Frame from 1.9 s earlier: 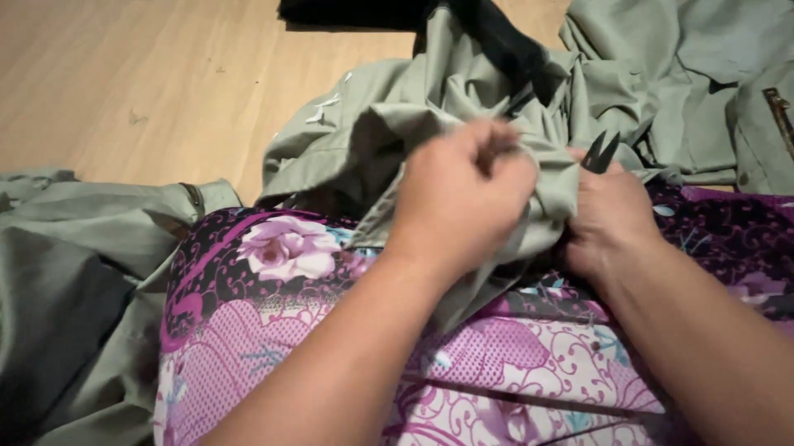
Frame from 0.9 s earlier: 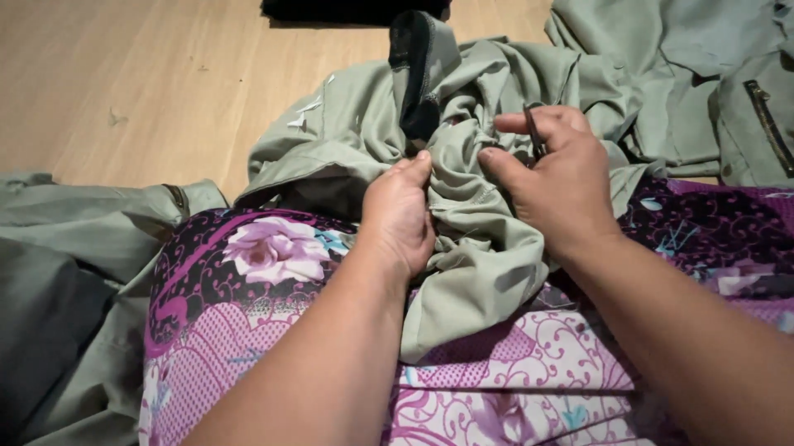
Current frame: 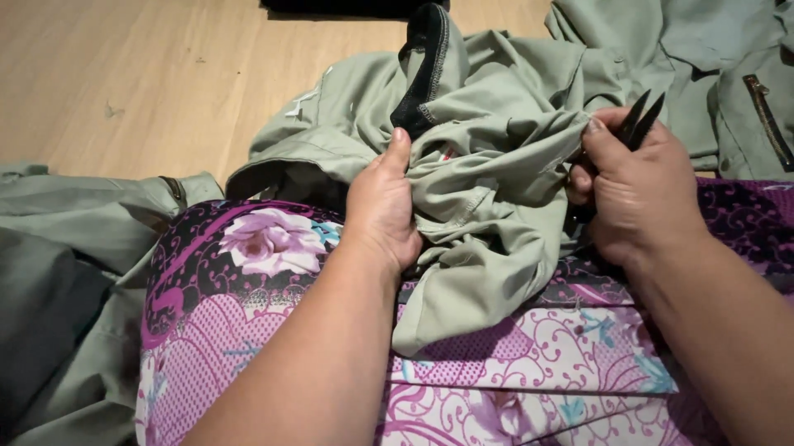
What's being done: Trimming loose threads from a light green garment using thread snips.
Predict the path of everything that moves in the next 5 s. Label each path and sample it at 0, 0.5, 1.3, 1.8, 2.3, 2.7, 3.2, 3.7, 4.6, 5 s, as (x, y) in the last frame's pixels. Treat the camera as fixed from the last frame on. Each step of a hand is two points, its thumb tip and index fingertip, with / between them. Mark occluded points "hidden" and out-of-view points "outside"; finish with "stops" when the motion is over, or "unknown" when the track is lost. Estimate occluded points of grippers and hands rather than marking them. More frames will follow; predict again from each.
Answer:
light green garment: (447, 161) (453, 161) (451, 159) (455, 159) (448, 146) (461, 152) (452, 157) (452, 152) (460, 165) (476, 164)
black thread snips: (631, 134) (677, 135) (591, 150) (661, 135) (650, 150) (743, 122) outside (705, 172) (776, 132) (776, 186)
left hand: (402, 127)/(424, 140) (394, 133)/(408, 140) (397, 127)/(398, 143) (400, 161)/(369, 142) (572, 168)/(587, 198) (492, 201)/(498, 201) (437, 187)/(448, 163) (397, 160)/(408, 150) (517, 216)/(452, 137) (486, 218)/(456, 161)
right hand: (585, 127)/(595, 125) (609, 127)/(619, 125) (548, 152)/(538, 147) (641, 156)/(629, 133) (626, 179)/(629, 165) (658, 145)/(677, 138) (781, 149)/(791, 132) (638, 166)/(649, 142) (711, 118)/(720, 99) (750, 151)/(783, 155)

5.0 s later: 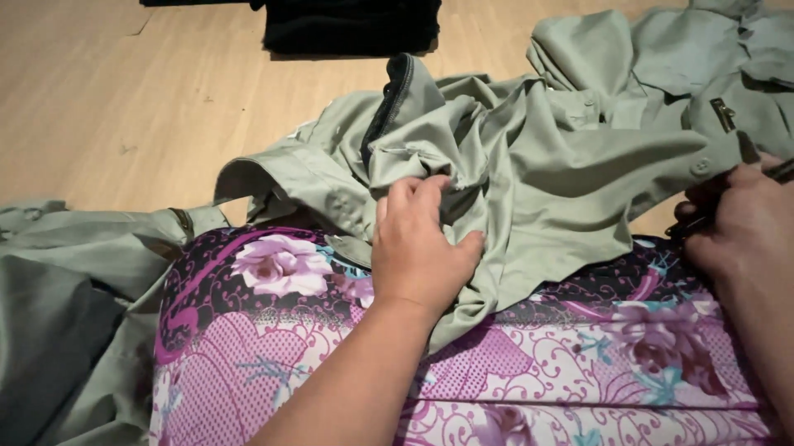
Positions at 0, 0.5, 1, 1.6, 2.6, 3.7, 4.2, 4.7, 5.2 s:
light green garment: (465, 186) (469, 184) (490, 186) (453, 182) (436, 182) (446, 190) (449, 195) (439, 192) (433, 193)
black thread snips: (738, 198) (741, 197) (727, 192) (579, 174) (488, 189) (575, 178) (587, 184) (570, 189) (574, 191)
left hand: (476, 234)/(446, 184) (479, 252)/(440, 202) (495, 204)/(478, 187) (390, 148)/(390, 174) (363, 182)/(374, 137) (498, 168)/(500, 160) (498, 167)/(505, 166) (521, 208)/(539, 194) (507, 218)/(536, 192)
right hand: (712, 167)/(740, 170) (703, 181)/(742, 172) (686, 185)/(708, 167) (544, 182)/(550, 165) (475, 205)/(479, 178) (523, 174)/(527, 166) (533, 171)/(540, 176) (530, 180)/(524, 174) (534, 181)/(532, 171)

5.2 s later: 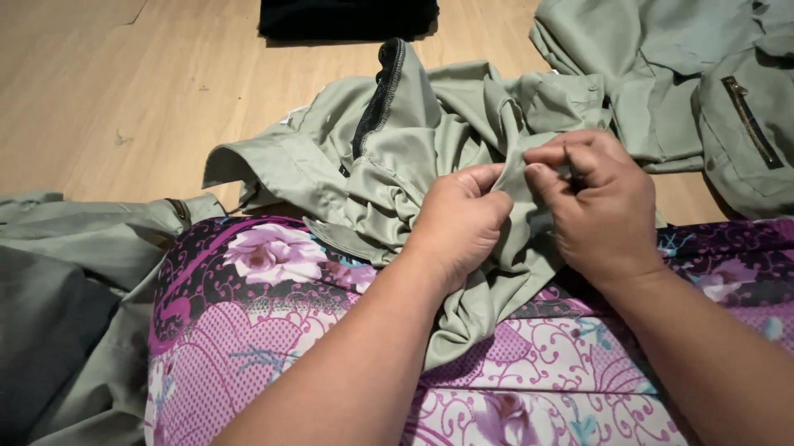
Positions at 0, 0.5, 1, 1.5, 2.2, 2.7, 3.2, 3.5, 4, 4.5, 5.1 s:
light green garment: (428, 180) (426, 181) (429, 181) (433, 181) (434, 177) (427, 184) (449, 172) (437, 159) (443, 161) (445, 160) (446, 186)
black thread snips: (574, 176) (579, 163) (595, 175) (539, 192) (559, 183) (508, 149) (629, 154) (656, 155) (648, 167) (645, 150) (542, 222)
left hand: (504, 205)/(535, 177) (498, 210)/(523, 186) (500, 204)/(511, 178) (474, 171)/(495, 174) (443, 172)/(450, 165) (443, 165)/(443, 164) (438, 166)/(384, 115) (606, 144)/(576, 150) (549, 144)/(556, 167) (591, 93)/(555, 175) (446, 175)/(439, 179)
right hand: (533, 165)/(531, 155) (558, 161)/(556, 171) (542, 168)/(562, 123) (525, 204)/(510, 190) (521, 167)/(522, 199) (490, 166)/(502, 162) (591, 137)/(602, 133) (612, 131)/(619, 136) (602, 150)/(608, 157) (598, 162)/(581, 148) (512, 229)/(516, 207)

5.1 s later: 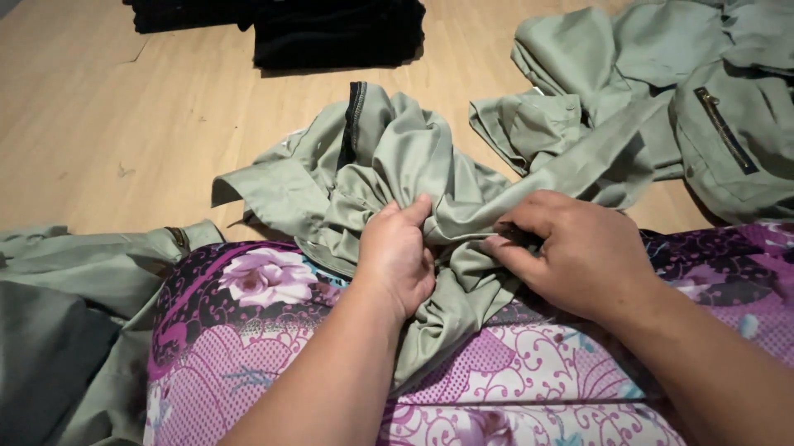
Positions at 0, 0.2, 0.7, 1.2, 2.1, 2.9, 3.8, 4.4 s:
light green garment: (428, 204) (428, 208) (426, 207) (417, 206) (435, 176) (430, 174) (422, 171) (428, 165)
black thread snips: (519, 235) (538, 220) (604, 191) (552, 199) hidden (587, 180) (646, 142) (647, 147)
left hand: (428, 194)/(421, 198) (425, 197)/(424, 189) (487, 234)/(470, 216) (533, 304)/(489, 320) (432, 237)/(434, 207) (472, 237)/(446, 227) (548, 174)/(543, 170) (532, 176)/(534, 174)
right hand: (490, 243)/(495, 221) (543, 234)/(524, 206) (591, 187)/(598, 154) (533, 203)/(514, 193) (522, 214)/(573, 225) (569, 195)/(584, 173) (592, 141)/(595, 134) (609, 131)/(599, 149)

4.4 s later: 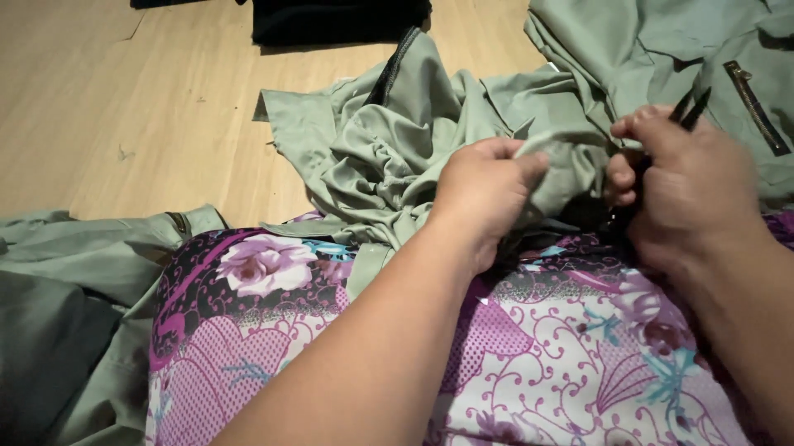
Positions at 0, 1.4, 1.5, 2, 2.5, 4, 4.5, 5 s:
light green garment: (434, 149) (426, 150) (427, 150) (432, 151) (449, 153) (408, 159) (413, 160) (407, 160)
black thread snips: (676, 128) (567, 169) (567, 166) (645, 134) (655, 135) (523, 152) (538, 166) (551, 179)
left hand: (547, 160)/(549, 158) (505, 208)/(503, 180) (505, 216)/(503, 187) (498, 228)/(501, 197) (442, 84)/(534, 164) (456, 174)/(459, 162) (412, 113)/(468, 151) (386, 154)/(369, 152)
right hand: (634, 109)/(622, 129) (522, 163)/(523, 147) (516, 170)/(519, 155) (572, 131)/(586, 137) (582, 152)/(599, 131) (516, 146)/(503, 129) (494, 207)/(450, 185) (517, 178)/(532, 154)

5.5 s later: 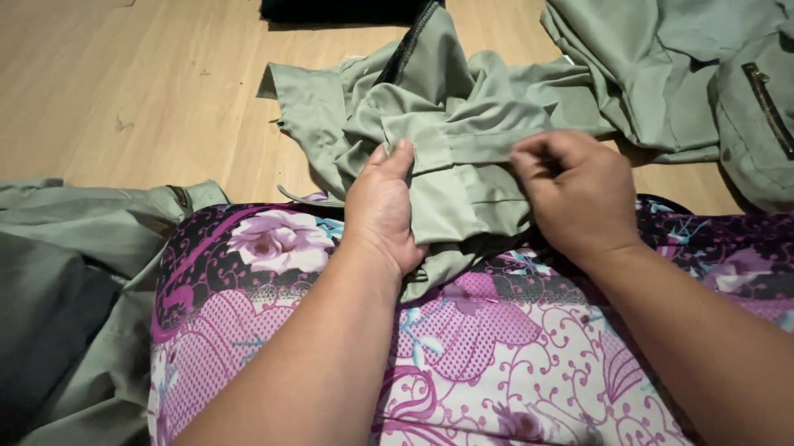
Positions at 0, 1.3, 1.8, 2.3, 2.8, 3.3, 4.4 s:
black thread snips: (550, 161) (610, 157) (583, 181) (640, 147) (592, 159) (572, 178) (572, 182)
left hand: (405, 142)/(413, 134) (561, 187)/(556, 152) (547, 192)/(538, 189) (535, 169)/(511, 173) (516, 167)/(512, 162) (533, 172)/(535, 159) (532, 176)/(525, 177)
right hand: (518, 152)/(516, 147) (558, 170)/(552, 175) (574, 191)/(559, 190) (598, 146)/(592, 163) (597, 163)/(573, 156) (571, 190)/(567, 178) (564, 191)/(570, 173)

